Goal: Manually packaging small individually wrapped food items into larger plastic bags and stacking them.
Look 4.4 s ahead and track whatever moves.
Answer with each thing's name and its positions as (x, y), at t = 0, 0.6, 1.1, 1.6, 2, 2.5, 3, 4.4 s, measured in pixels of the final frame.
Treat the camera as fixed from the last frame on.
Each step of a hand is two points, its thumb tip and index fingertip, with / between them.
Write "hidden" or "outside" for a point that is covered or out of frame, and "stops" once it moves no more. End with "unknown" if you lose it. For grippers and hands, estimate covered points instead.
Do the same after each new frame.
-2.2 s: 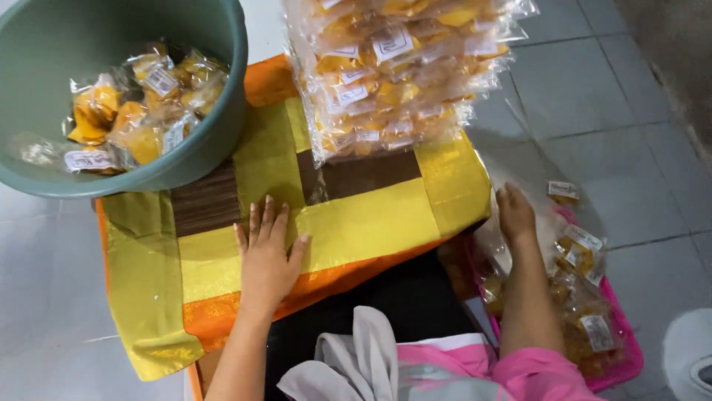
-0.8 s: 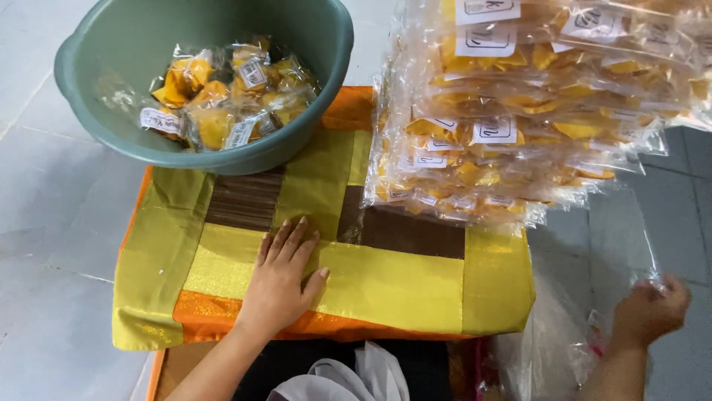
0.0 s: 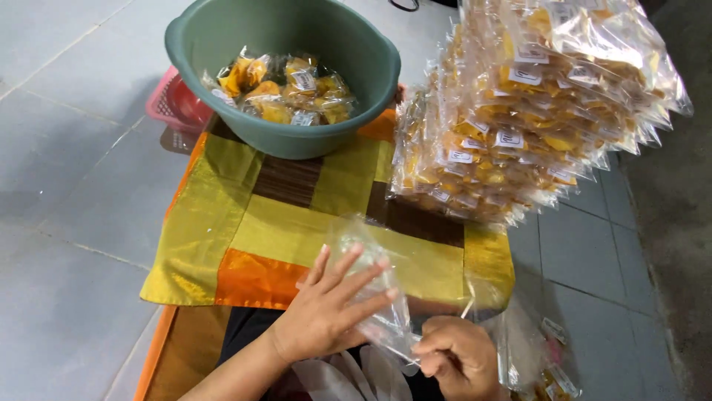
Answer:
large clear plastic bag: (395, 292) (369, 242) (357, 230) (328, 230) (336, 168) (282, 240) (297, 230) (351, 230)
left hand: (375, 332)/(395, 290) (301, 246)/(319, 245) (244, 198)/(267, 215) (232, 195)/(264, 209) (147, 175)/(163, 162) (337, 281)/(328, 235) (372, 263)/(348, 217) (339, 226)/(323, 175)
right hand: (419, 360)/(418, 352) (470, 259)/(483, 229) (514, 233)/(519, 190) (413, 241)/(416, 197) (502, 230)/(511, 240) (386, 280)/(375, 265) (382, 247)/(373, 225) (394, 248)/(417, 212)

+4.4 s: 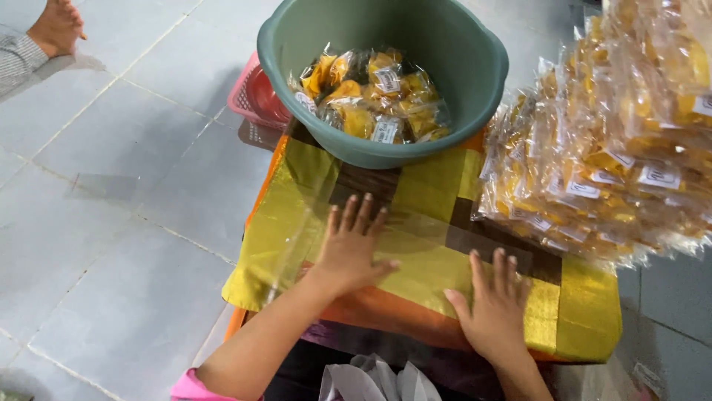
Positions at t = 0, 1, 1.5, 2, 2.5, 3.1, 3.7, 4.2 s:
large clear plastic bag: (406, 267) (354, 284) (330, 261) (421, 298) (455, 306) (430, 323) (425, 287) (354, 265)
left hand: (395, 264)/(382, 208) (321, 263)/(313, 212) (392, 248)/(379, 206) (380, 257)/(362, 214) (385, 283)/(371, 233) (386, 334)/(405, 313) (332, 302)/(342, 284) (329, 186)/(339, 121)
right hand: (451, 290)/(479, 253) (387, 273)/(413, 237) (384, 257)/(398, 217) (473, 291)/(496, 263) (516, 315)/(546, 285) (490, 322)/(511, 288) (490, 344)/(484, 335) (467, 323)/(456, 315)

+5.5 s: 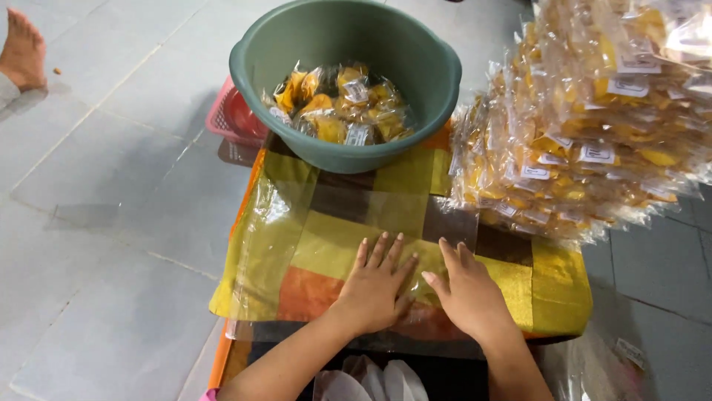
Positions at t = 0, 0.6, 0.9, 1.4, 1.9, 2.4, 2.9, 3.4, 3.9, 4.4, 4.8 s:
large clear plastic bag: (350, 265) (350, 276) (352, 274) (347, 278) stops
left hand: (411, 297)/(412, 255) (456, 251)/(452, 213) (395, 263)/(379, 223) (332, 232)/(306, 198) (327, 226)/(294, 195) (326, 225)/(295, 196) (326, 226)/(294, 195) (323, 227)/(293, 194) (324, 227)/(293, 194) (322, 233)/(292, 198) (327, 225)/(294, 195)
right hand: (429, 278)/(446, 243) (427, 271)/(433, 246) (402, 252)/(423, 229) (400, 266)/(425, 229) stops

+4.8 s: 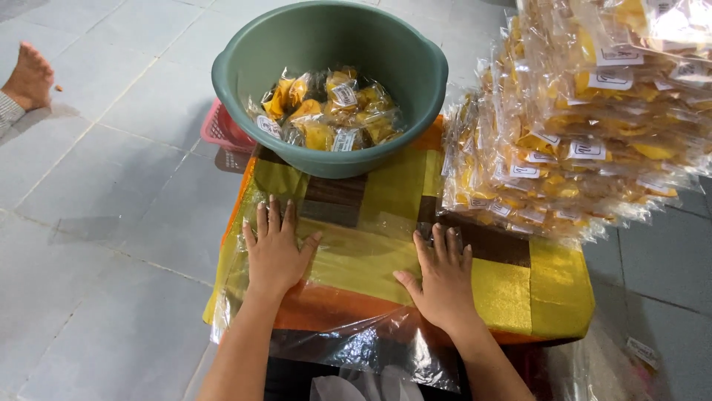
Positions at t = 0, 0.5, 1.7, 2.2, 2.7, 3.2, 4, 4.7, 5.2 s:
left hand: (322, 232)/(290, 204) (320, 237)/(292, 198) (394, 267)/(386, 226) (393, 273)/(379, 231) (395, 276)/(381, 232) (392, 273)/(376, 231) (393, 274)/(378, 233) (393, 271)/(377, 228) (393, 273)/(380, 227)

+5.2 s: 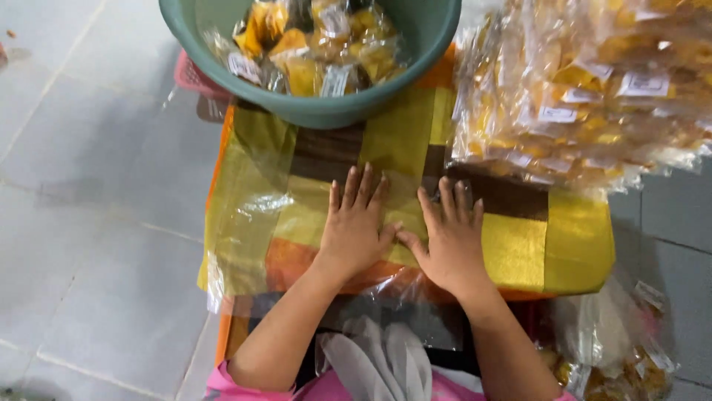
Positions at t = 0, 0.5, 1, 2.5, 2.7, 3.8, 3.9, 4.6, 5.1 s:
large clear plastic bag: (343, 243) (347, 247) (342, 249) (344, 245) (345, 245) (363, 253) (372, 253) (470, 259) (451, 260)
left hand: (398, 228)/(383, 179) (406, 230)/(388, 176) (397, 230)/(382, 181) (413, 246)/(400, 190) (393, 227)/(399, 186) (322, 200)/(287, 157) (333, 199)/(299, 156) (435, 196)/(404, 151) (413, 205)/(387, 158)
right hand: (400, 237)/(423, 190) (407, 237)/(423, 194) (401, 234)/(421, 192) (422, 226)/(439, 188) (388, 243)/(413, 192) (419, 243)/(445, 201) (430, 246)/(456, 205) (528, 263)/(557, 224) (507, 262)/(534, 224)

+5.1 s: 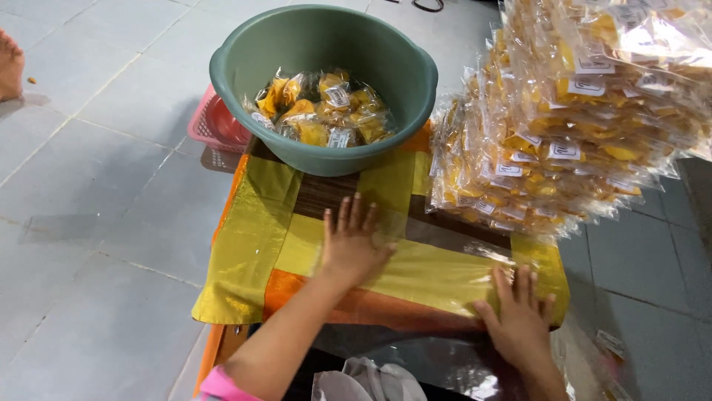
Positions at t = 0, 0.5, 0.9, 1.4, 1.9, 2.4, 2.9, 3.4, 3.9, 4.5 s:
large clear plastic bag: (428, 297) (321, 287) (318, 266) (309, 265) (319, 267) (319, 267) (320, 269) (371, 283) (464, 293) (326, 277)
left hand: (395, 243)/(373, 204) (282, 238)/(257, 201) (278, 210)/(248, 182) (394, 228)/(391, 195) (328, 195)/(356, 191) (333, 213)/(336, 190) (364, 254)/(353, 218) (374, 268)/(353, 217) (466, 283)/(445, 226) (329, 261)/(309, 209)
right hand: (479, 302)/(499, 268) (370, 278)/(396, 242) (361, 254)/(387, 222) (370, 261)/(393, 228) (370, 261)/(396, 227) (372, 259)/(397, 226) (374, 261)/(398, 229) (425, 282)/(445, 243) (532, 305)/(537, 275) (378, 265)/(400, 232)

